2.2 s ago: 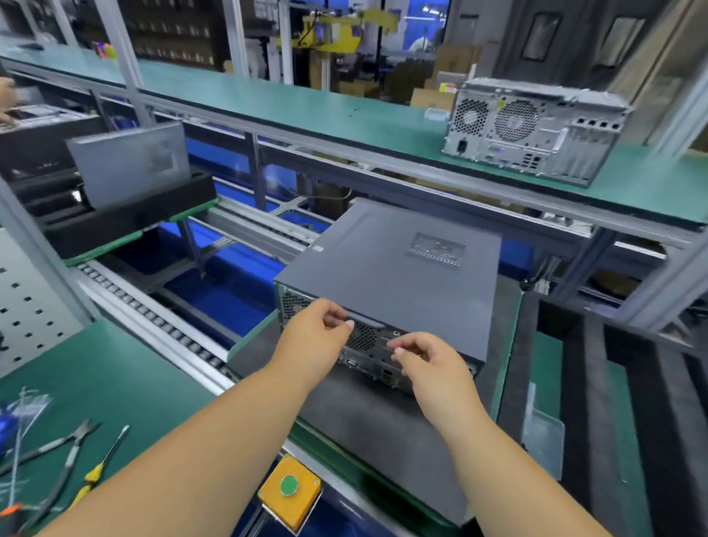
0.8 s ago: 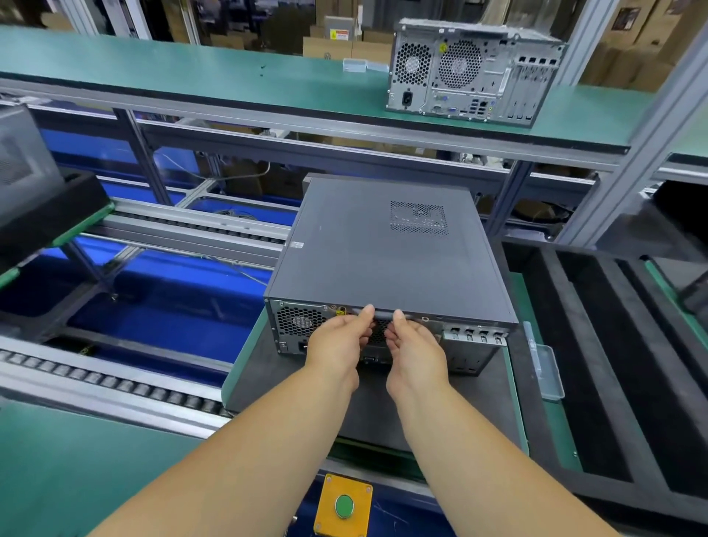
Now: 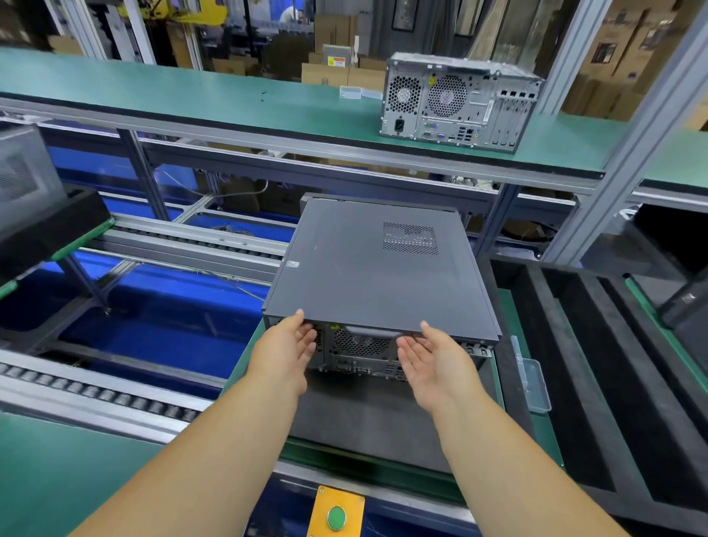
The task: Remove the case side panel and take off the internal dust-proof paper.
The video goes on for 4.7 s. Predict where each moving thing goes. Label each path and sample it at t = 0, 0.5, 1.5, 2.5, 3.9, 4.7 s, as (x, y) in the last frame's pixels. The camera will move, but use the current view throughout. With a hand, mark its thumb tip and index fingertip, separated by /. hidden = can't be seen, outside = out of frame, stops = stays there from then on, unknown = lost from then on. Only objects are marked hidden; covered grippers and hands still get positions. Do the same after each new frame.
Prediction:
dark grey side panel: (382, 264) (380, 259) (540, 228) outside outside outside
left hand: (304, 314)/(311, 320) (299, 288)/(303, 298) (473, 254)/(467, 247) (654, 321)/(616, 337) (611, 301)/(598, 309) (634, 323)/(621, 327)
right hand: (416, 325)/(409, 333) (427, 318)/(424, 330) (620, 280)/(628, 265) outside outside outside

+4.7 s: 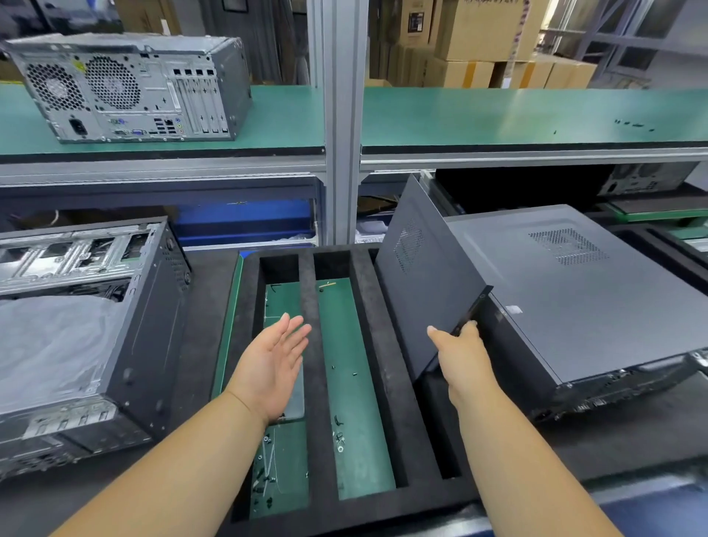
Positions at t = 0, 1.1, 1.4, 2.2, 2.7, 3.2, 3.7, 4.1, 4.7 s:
dark grey side panel: (427, 275) (351, 279) stops
white dust-proof paper sheet: (50, 349) (50, 349) (50, 349) (45, 333) outside outside outside outside (17, 401)
left hand: (291, 317)/(307, 317) outside outside outside outside outside outside outside outside
right hand: (430, 325)/(462, 315) outside (6, 368)/outside (2, 366)/(19, 359) outside outside outside outside (46, 394)/(21, 368)

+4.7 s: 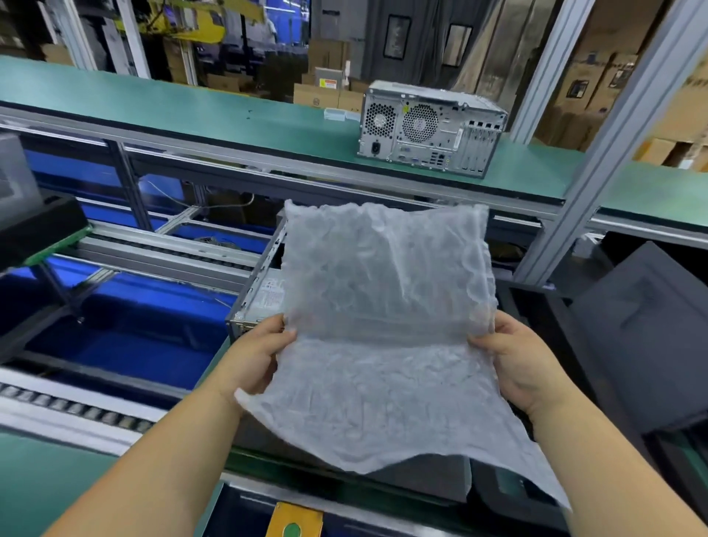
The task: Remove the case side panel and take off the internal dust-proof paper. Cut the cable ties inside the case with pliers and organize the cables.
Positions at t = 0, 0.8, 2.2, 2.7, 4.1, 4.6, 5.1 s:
white dust-proof paper sheet: (387, 338) (428, 389) outside hidden hidden hidden outside
left hand: (301, 333)/(314, 318) (351, 384)/(344, 351) outside unknown
right hand: (463, 341)/(453, 318) (489, 341)/(471, 329) outside outside (317, 370)/(304, 357) (345, 334)/(334, 333) (158, 429)/(138, 434)

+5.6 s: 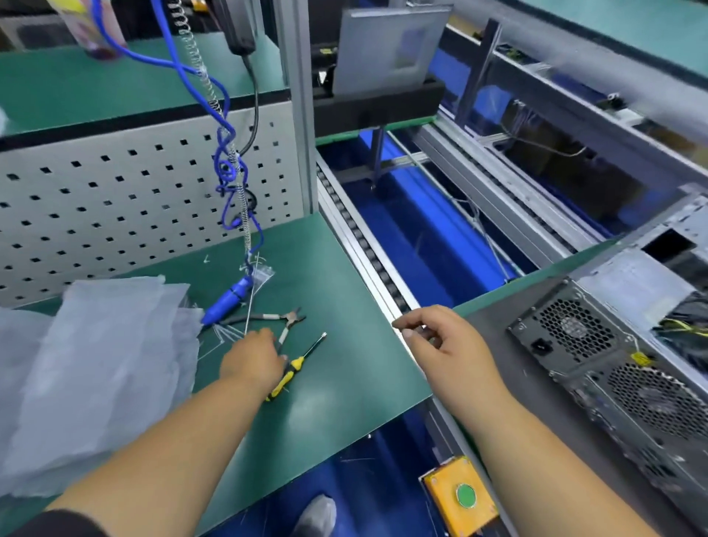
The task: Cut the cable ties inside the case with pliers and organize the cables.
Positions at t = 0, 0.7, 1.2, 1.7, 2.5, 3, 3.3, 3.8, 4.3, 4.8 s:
grey-handled cutting pliers: (279, 327) (302, 285) (459, 244) outside outside outside outside outside outside outside
bundle of black and yellow cables: (686, 327) (686, 327) (686, 327) (686, 327) outside outside outside outside outside outside
left hand: (285, 355)/(271, 346) (295, 297)/(292, 302) (440, 273)/(450, 283) outside outside outside outside outside outside outside
right hand: (407, 331)/(397, 327) (434, 338)/(422, 331) (506, 329)/(526, 287) outside outside outside outside outside outside outside

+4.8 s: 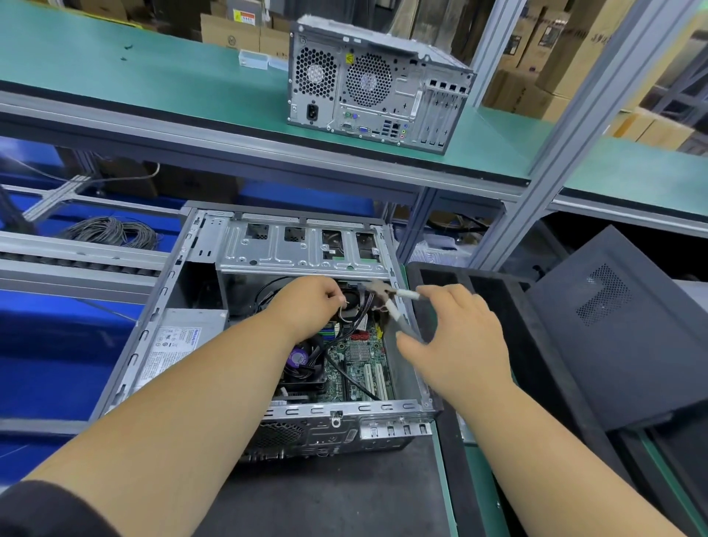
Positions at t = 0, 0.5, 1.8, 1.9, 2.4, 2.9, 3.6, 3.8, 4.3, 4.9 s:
grey-handled cutting pliers: (399, 303) (525, 325) (608, 409) (578, 426) outside outside outside outside hidden hidden
desktop computer case: (282, 327) (282, 327) (282, 327) (282, 327) (282, 327) (282, 327) (282, 327) (282, 327) (282, 327) (318, 355)
small white cable tie: (342, 301) (481, 337) hidden hidden hidden hidden hidden hidden hidden hidden
left hand: (341, 294)/(341, 307) (465, 328)/(476, 327) (591, 371)/(555, 370) (569, 392)/(526, 383) outside outside outside outside (293, 410)/(279, 372) (342, 404)/(329, 391)
right hand: (402, 332)/(417, 290) (529, 327)/(500, 324) (560, 389)/(525, 375) (525, 401)/(487, 390) outside outside outside outside (353, 412)/(348, 392) (389, 395)/(393, 396)

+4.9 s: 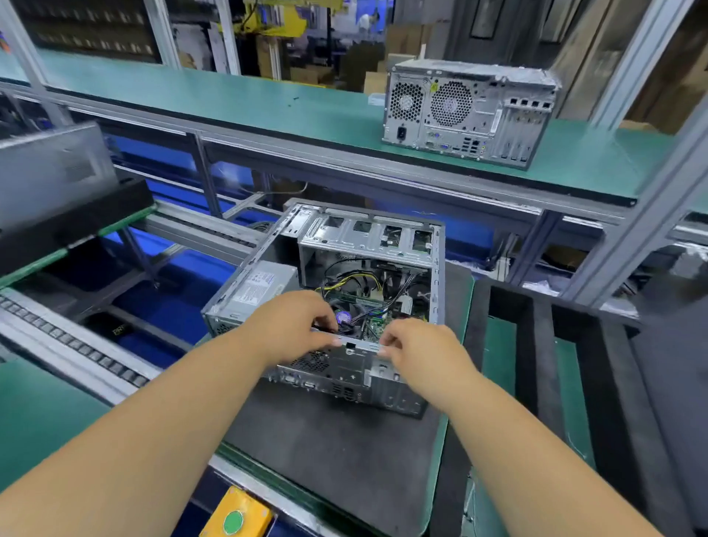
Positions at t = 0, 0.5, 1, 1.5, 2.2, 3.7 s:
bundle of black and yellow cables: (363, 285) (363, 285) (402, 284) (407, 283) (408, 285) (405, 296)
left hand: (339, 339)/(334, 329) (375, 293)/(363, 300) (395, 258)/(408, 241) (402, 264)/(417, 253) (403, 263)/(418, 253) (397, 245)/(411, 240)
right hand: (378, 344)/(382, 347) (404, 307)/(411, 317) (411, 263)/(421, 272) (415, 270)/(424, 278) (420, 273)/(431, 280) (401, 305)/(404, 303)

